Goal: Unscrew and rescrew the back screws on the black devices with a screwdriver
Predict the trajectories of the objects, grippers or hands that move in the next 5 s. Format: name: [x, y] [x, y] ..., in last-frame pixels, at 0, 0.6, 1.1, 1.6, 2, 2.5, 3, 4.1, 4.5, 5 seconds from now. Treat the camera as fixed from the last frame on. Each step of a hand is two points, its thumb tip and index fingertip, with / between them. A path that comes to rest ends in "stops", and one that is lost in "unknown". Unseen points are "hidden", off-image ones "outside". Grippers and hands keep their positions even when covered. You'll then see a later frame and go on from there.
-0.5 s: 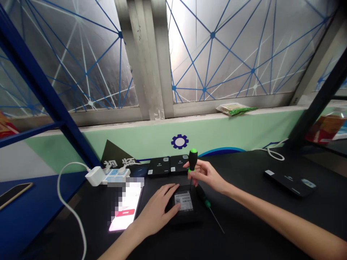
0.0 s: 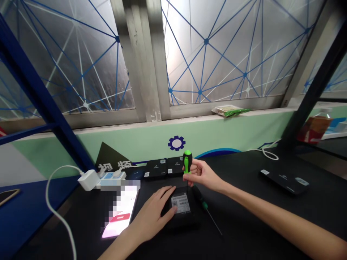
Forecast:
right hand: [184, 179]/[185, 172] [184, 176]/[184, 171] [185, 176]/[185, 174] [187, 172]/[181, 171] [185, 177]/[185, 170] stops

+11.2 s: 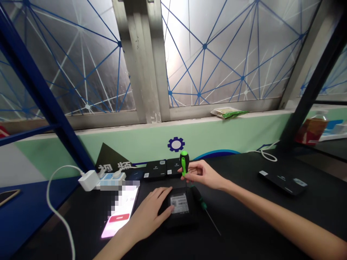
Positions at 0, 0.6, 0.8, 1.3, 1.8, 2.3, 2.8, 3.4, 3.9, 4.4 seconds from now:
right hand: [184, 178]/[186, 180] [184, 180]/[179, 174] [184, 181]/[183, 178] [182, 185]/[181, 175] [184, 184]/[186, 178] [185, 183]/[186, 179] [184, 181]/[182, 175] [182, 186]/[183, 174] [184, 184]/[183, 176] [184, 181]/[182, 178]

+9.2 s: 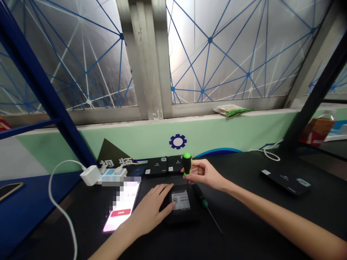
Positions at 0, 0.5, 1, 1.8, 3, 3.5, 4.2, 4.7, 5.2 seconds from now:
lime green and black screwdriver: [187, 170] [187, 166] [189, 169] [188, 168] [188, 168] [189, 169] [186, 168] [189, 168] [193, 161]
right hand: [186, 180]/[185, 175] [188, 177]/[182, 172] [186, 185]/[187, 170] [186, 181]/[184, 170] [185, 185]/[186, 172] [187, 179]/[183, 174] [186, 179]/[185, 176] [186, 179]/[188, 170] [188, 168]/[191, 166]

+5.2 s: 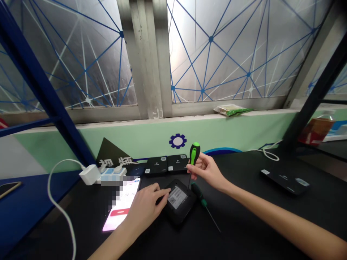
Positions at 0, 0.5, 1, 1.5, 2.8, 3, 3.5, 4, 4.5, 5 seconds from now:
lime green and black screwdriver: [193, 160] [193, 161] [193, 162] [191, 162] stops
left hand: [169, 194]/[172, 191] [168, 195]/[170, 185] [171, 199]/[172, 184] stops
right hand: [188, 168]/[191, 165] [188, 167]/[189, 163] [187, 169]/[189, 164] [187, 170]/[183, 165] [187, 173]/[186, 170] [187, 175]/[188, 171] [188, 171]/[185, 168] [186, 174]/[186, 167] [186, 175]/[186, 169] [187, 172]/[185, 171]

